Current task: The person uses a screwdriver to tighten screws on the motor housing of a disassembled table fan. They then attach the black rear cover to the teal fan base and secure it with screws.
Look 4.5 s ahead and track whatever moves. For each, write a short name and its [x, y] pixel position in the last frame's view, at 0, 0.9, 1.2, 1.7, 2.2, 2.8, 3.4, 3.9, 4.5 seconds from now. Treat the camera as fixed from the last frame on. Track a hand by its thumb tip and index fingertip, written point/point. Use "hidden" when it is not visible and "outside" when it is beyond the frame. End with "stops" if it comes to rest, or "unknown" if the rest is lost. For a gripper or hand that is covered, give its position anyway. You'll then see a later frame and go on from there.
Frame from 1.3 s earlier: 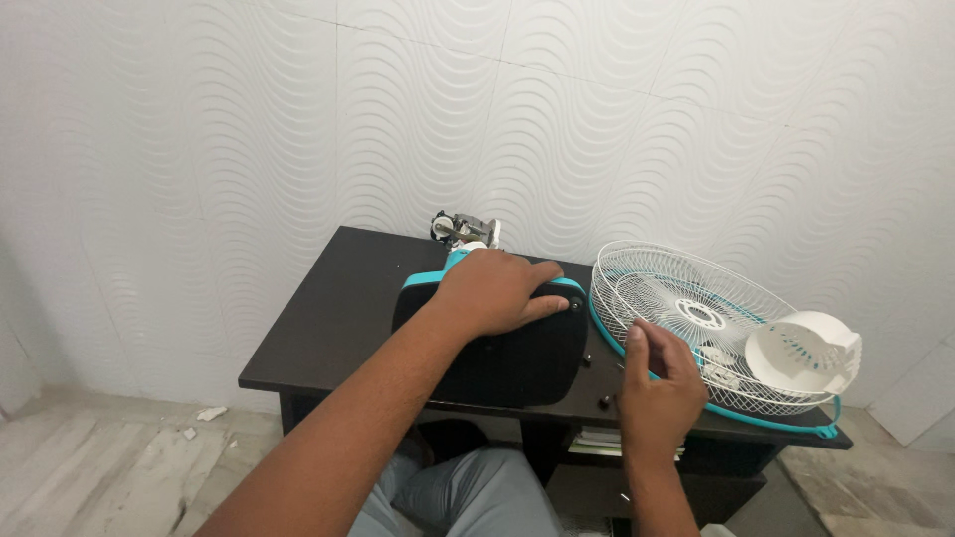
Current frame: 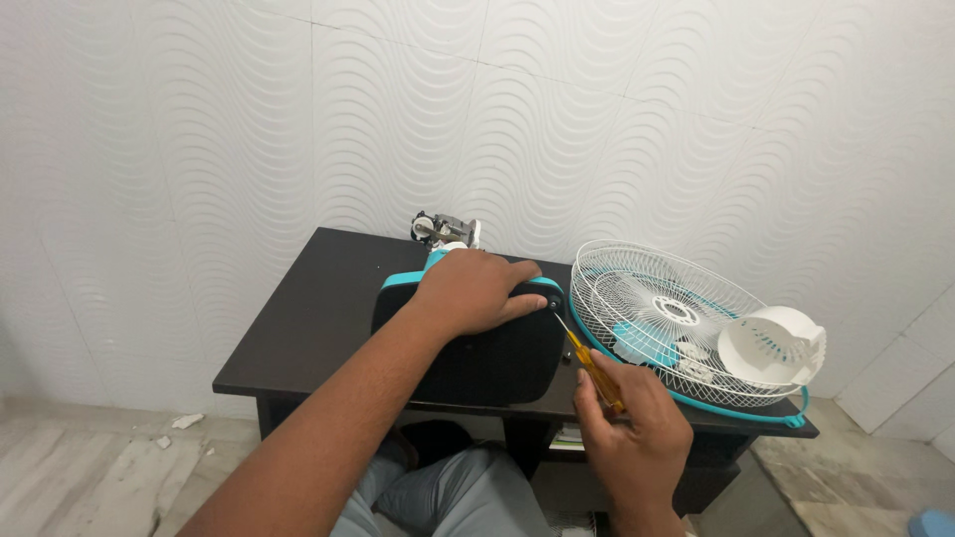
yellow-handled screwdriver: [589, 365] [586, 355] [585, 354] [580, 354] [584, 354] [586, 345] stops
right hand: [581, 375]/[599, 351] [575, 360]/[592, 342] [576, 357]/[595, 338] [565, 354]/[592, 343] [577, 342]/[592, 350] [580, 333]/[592, 343] [577, 343]/[593, 370] [583, 345]/[592, 362] [574, 350]/[594, 345]

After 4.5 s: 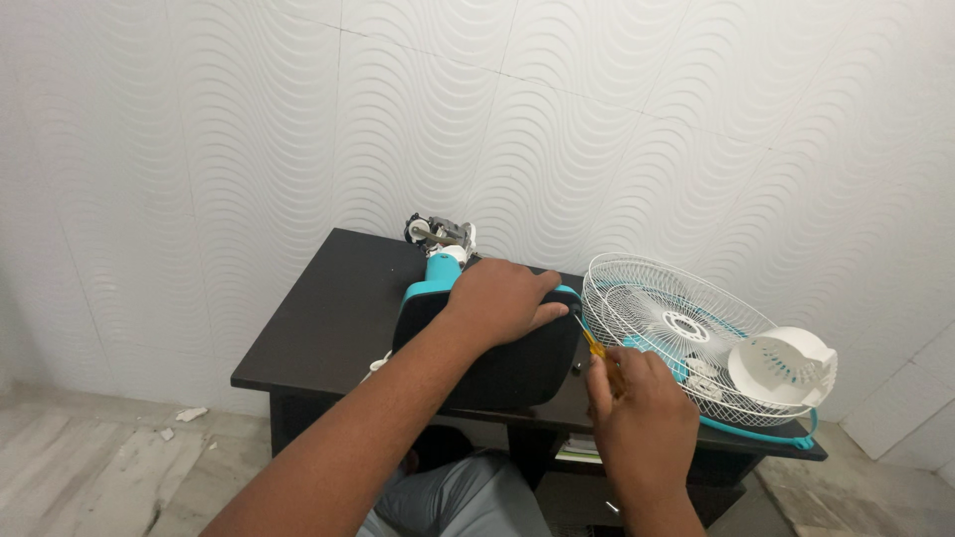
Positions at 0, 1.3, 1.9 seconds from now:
teal table fan body with black base cover: [489, 342] [487, 339] [475, 312]
yellow-handled screwdriver: [603, 355] [601, 346] [659, 390]
left hand: [565, 314]/[540, 289] [563, 312]/[541, 286] [527, 271]/[496, 236]
right hand: [593, 361]/[613, 357] [597, 348]/[607, 342] [650, 404]/[638, 378]

